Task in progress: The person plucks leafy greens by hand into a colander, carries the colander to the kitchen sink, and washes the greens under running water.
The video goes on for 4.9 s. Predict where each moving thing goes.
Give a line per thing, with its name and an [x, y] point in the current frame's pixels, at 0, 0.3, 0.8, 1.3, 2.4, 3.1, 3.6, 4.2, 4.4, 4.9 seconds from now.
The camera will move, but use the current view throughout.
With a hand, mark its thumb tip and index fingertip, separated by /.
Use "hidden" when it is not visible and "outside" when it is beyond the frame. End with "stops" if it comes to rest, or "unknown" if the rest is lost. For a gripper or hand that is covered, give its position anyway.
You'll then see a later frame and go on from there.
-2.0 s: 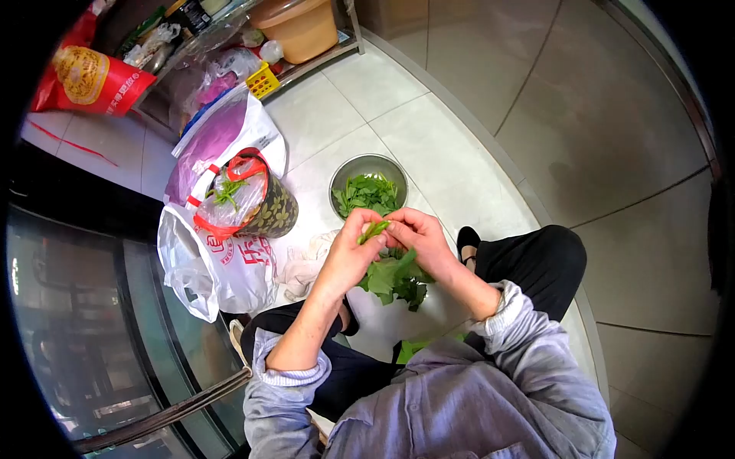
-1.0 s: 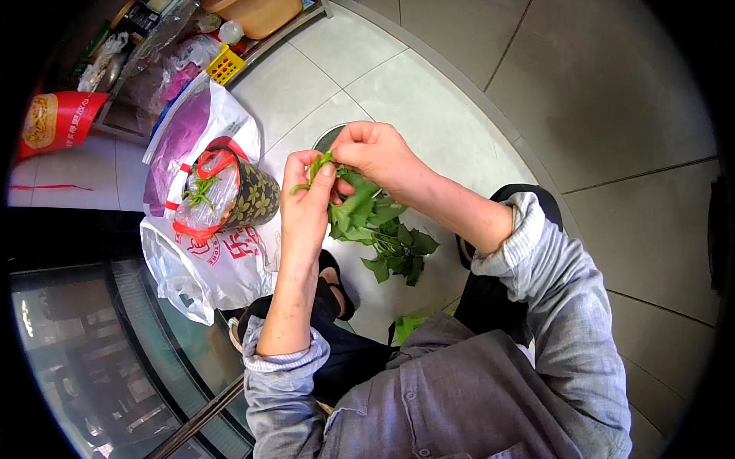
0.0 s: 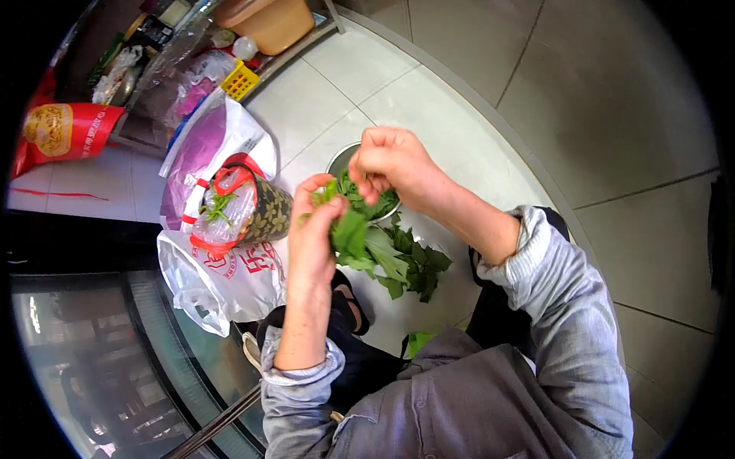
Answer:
bunch of leafy greens: [356, 235] [358, 235] [362, 233] [361, 228] [322, 224] [265, 207] [364, 243] [377, 259] [377, 262] [377, 267]
left hand: [338, 199]/[329, 180] [337, 199]/[327, 179] [333, 194]/[330, 178] [336, 194]/[330, 181] [296, 186]/[300, 187] [232, 192]/[240, 192] [373, 202]/[371, 197] [383, 216]/[376, 195] [377, 219]/[375, 197] [383, 212]/[383, 211]
right hand: [359, 162]/[364, 167] [341, 194]/[332, 195] [347, 178]/[337, 181] [353, 174]/[350, 173] [371, 173]/[364, 174] [396, 229]/[399, 232] [396, 241]/[397, 239] [388, 191]/[386, 193] [393, 194]/[393, 198] [391, 197]/[391, 202]

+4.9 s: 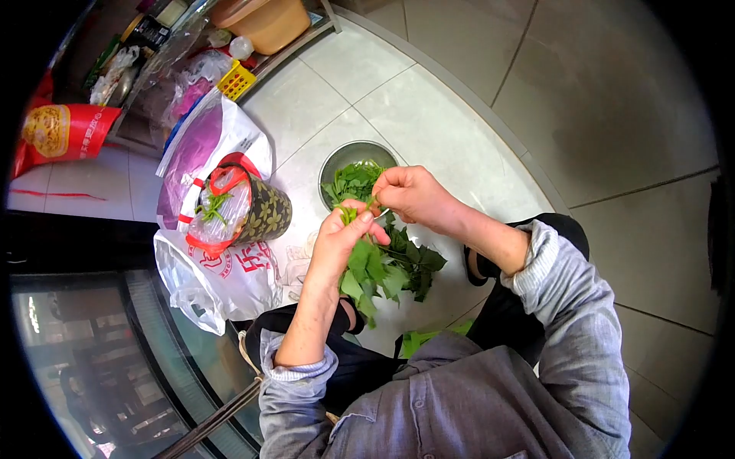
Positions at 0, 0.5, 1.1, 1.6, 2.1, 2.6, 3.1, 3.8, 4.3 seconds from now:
bunch of leafy greens: [367, 266] [348, 227] [360, 191] [360, 191] hidden hidden hidden hidden hidden
bunch of leafy greens: hidden hidden hidden hidden hidden hidden [372, 275] [403, 280] [360, 249]
left hand: [371, 212]/[372, 210] [331, 197]/[336, 198] [332, 191]/[333, 195] [339, 252]/[335, 251] [359, 250]/[358, 250] [350, 252]/[347, 241] [346, 257]/[331, 238] [353, 213]/[354, 211] [362, 212]/[364, 207]
right hand: [379, 197]/[379, 202] [395, 203]/[399, 206] [411, 248]/[408, 250] [404, 240]/[402, 244] [337, 216]/[342, 224] [262, 202]/[262, 202] [359, 259]/[355, 248] [374, 218]/[374, 224] [374, 194]/[371, 195]

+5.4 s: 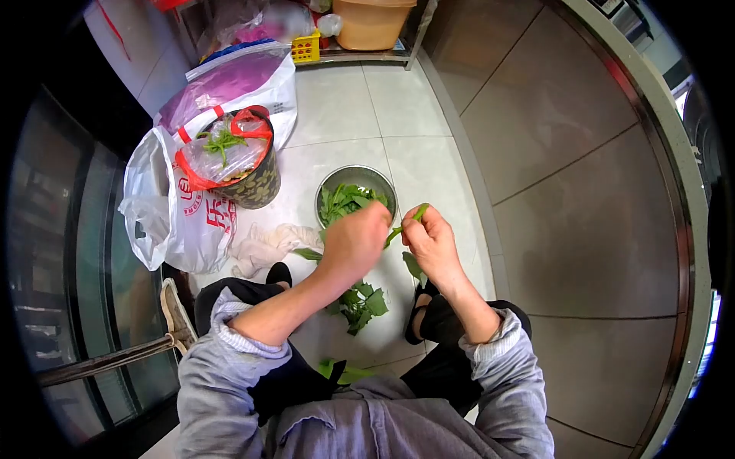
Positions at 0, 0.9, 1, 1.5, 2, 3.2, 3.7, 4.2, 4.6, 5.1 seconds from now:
bunch of leafy greens: [367, 252] [356, 271] [354, 271] [341, 241] [358, 251] [308, 246] [267, 244] [249, 234] [288, 234] [302, 261]
left hand: [377, 219]/[376, 217] [388, 239]/[389, 242] [385, 237]/[386, 241] [389, 242]/[386, 237] [382, 202]/[382, 211] [359, 214]/[351, 203] [236, 192]/[240, 194] [222, 189]/[228, 188] [259, 183]/[265, 187] [304, 215]/[301, 215]
right hand: [406, 218]/[404, 221] [424, 233]/[420, 214] [425, 236]/[425, 218] [422, 247]/[415, 235] [411, 237]/[410, 232] [368, 184]/[360, 183] [272, 147]/[272, 153] [298, 203]/[298, 210] [340, 274]/[340, 268] [331, 272]/[329, 273]

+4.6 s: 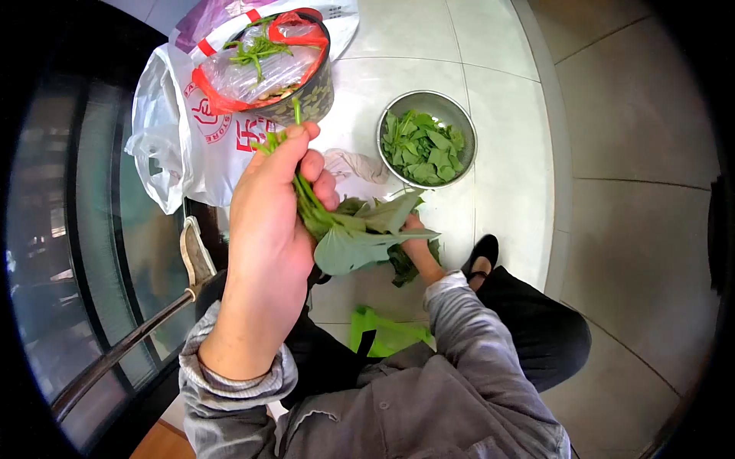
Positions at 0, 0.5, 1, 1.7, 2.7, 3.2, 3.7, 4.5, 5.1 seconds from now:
bunch of leafy greens: [350, 224] [364, 244] [408, 320] [447, 294] [425, 254] [440, 306] [423, 230] [428, 303] [411, 259]
leafy green stalk: hidden [403, 245] [473, 326] [503, 300] [495, 299] [482, 301] [477, 304] [491, 262] [490, 260]
left hand: [301, 129]/[314, 134] [375, 176]/[369, 175] [464, 295]/[467, 279] [494, 226]/[491, 222] [441, 190]/[445, 192] [491, 263]/[486, 251] [425, 174]/[420, 167] [482, 270]/[479, 264] [477, 275]/[480, 258]
right hand: [396, 220]/[396, 211] [389, 226]/[386, 226] [496, 273]/[489, 281] [524, 266]/[528, 260] [535, 264]/[518, 266] [512, 265]/[504, 249] [520, 272]/[517, 265] [523, 270]/[526, 253] [503, 268]/[497, 262]

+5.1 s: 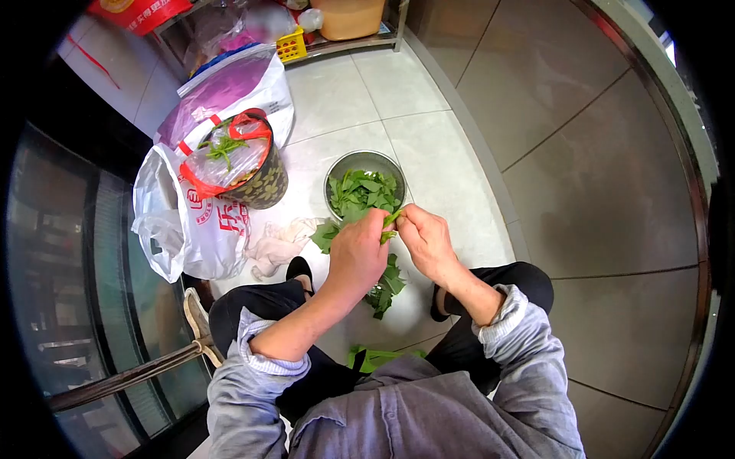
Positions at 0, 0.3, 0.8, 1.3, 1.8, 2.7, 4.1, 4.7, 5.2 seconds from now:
bunch of leafy greens: [339, 233] [386, 258] [378, 245] [193, 215] [195, 265] [263, 255] [377, 264] [370, 255] [363, 258]
leafy green stalk: [392, 219] [383, 206] [367, 209] [321, 171] [225, 141] hidden hidden hidden hidden
left hand: [387, 231]/[382, 218] [376, 204]/[377, 210] [356, 201]/[360, 204] [133, 196]/[139, 185] [150, 198]/[160, 196] [269, 166]/[275, 174] [405, 232]/[402, 226] [405, 218]/[403, 215] [395, 222]/[396, 220]
right hand: [403, 220]/[401, 221] [390, 206]/[389, 212] [372, 206]/[374, 209] [322, 183]/[315, 185] [227, 153]/[230, 140] [365, 247]/[369, 240] [417, 210]/[416, 198] [412, 228]/[416, 223] [414, 229]/[419, 224]

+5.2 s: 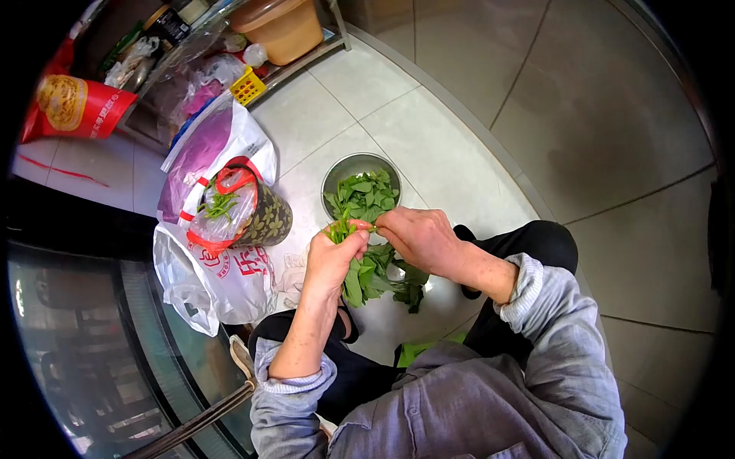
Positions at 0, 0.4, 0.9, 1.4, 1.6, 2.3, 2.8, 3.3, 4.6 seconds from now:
bunch of leafy greens: [363, 267] [365, 269] [375, 269] [233, 214] [233, 222] [361, 260] [369, 197] [362, 205] hidden
leafy green stalk: [410, 289] [410, 289] [410, 289] [410, 289] [410, 289] [410, 289] [399, 277] [398, 287] [394, 246]
single green leaf with stem: hidden hidden [387, 230] [359, 234] [365, 210] hidden hidden hidden hidden
left hand: [365, 231]/[366, 228] [366, 231]/[368, 230] [375, 233]/[377, 233] [197, 200]/[202, 200] [208, 203]/[212, 198] [370, 222]/[372, 222] [390, 179]/[368, 171] [368, 275]/[362, 276] [353, 222]/[360, 214]
right hand: [385, 232]/[388, 225] [389, 227]/[387, 222] [394, 204]/[390, 201] [389, 196]/[383, 193] [387, 193]/[386, 195] [397, 227]/[395, 227] [405, 281]/[404, 266] [408, 271]/[409, 266] [363, 207]/[359, 199]

